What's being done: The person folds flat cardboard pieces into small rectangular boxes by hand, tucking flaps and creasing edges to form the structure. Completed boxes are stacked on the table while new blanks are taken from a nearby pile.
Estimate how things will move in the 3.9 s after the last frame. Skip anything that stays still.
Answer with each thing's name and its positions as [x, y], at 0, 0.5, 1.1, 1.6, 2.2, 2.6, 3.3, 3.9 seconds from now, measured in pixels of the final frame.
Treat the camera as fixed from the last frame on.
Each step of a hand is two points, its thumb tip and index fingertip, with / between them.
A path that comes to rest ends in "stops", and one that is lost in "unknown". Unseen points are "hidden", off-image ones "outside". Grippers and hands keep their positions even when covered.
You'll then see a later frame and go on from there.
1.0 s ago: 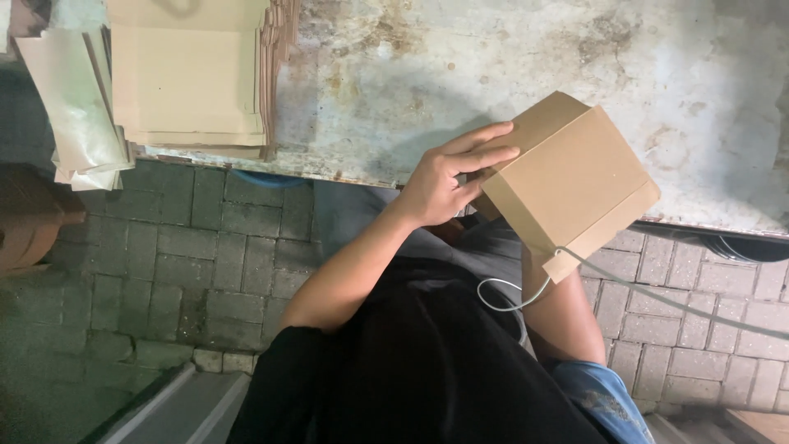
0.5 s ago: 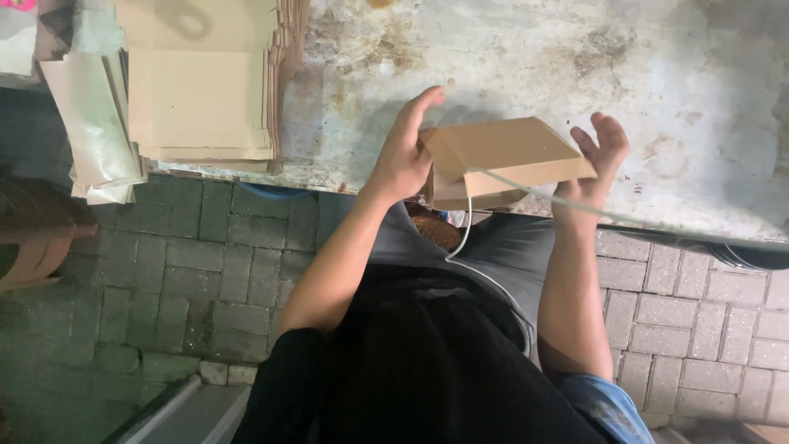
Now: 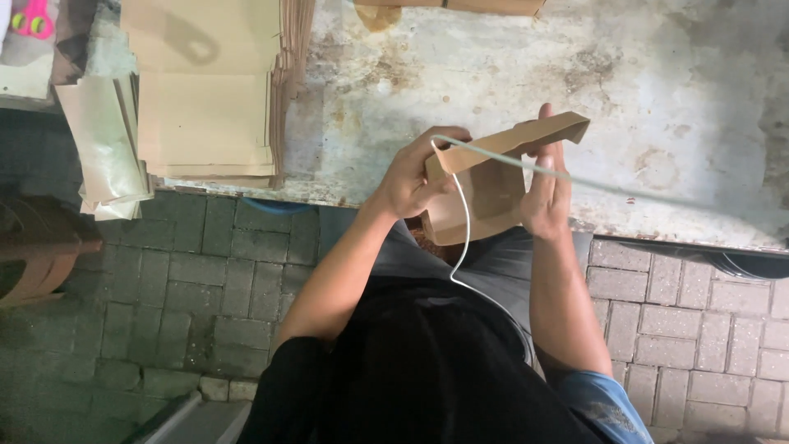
small brown cardboard box with hinged lid: [491, 175] [519, 169] [511, 149] [441, 149] [429, 150] [425, 138] [425, 143] [423, 151]
left hand: [452, 189]/[462, 141] [495, 174]/[477, 101] [454, 144]/[446, 105] [525, 180]/[513, 153] [505, 169]/[506, 172] [496, 162]/[501, 162] [499, 172]/[495, 172] [499, 176]/[495, 174]
right hand: [549, 158]/[541, 110] [610, 142]/[596, 134] [570, 136]/[584, 114] [503, 170]/[501, 161] [486, 171]/[511, 154] [515, 171]/[517, 166] [507, 168]/[509, 167] [502, 171]/[505, 171]

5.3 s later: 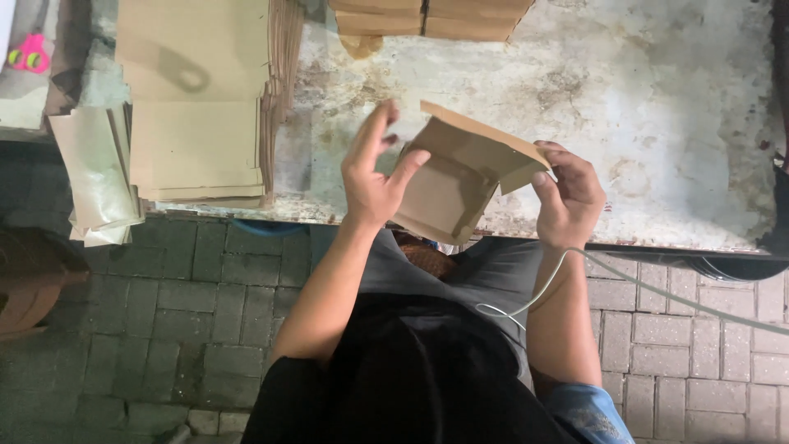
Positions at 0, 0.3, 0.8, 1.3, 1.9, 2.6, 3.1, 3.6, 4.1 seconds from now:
small brown cardboard box with hinged lid: [466, 170] [472, 161] [494, 178] [510, 182] [509, 189] [510, 192] [463, 136] stops
left hand: [423, 149]/[389, 105] [419, 141]/[428, 129] [455, 172]/[471, 169] [469, 172]/[473, 171] [482, 177]/[483, 178] [483, 202]/[497, 190] [421, 142]/[409, 115] [430, 166]/[437, 139] [442, 190]/[445, 158]
right hand: [535, 170]/[548, 155] [534, 164]/[540, 170] [489, 178]/[496, 178] [487, 180]/[491, 179] [488, 177]/[491, 180] [471, 189]/[479, 183] [533, 181]/[555, 164] [456, 199]/[482, 143] [443, 189]/[458, 150]

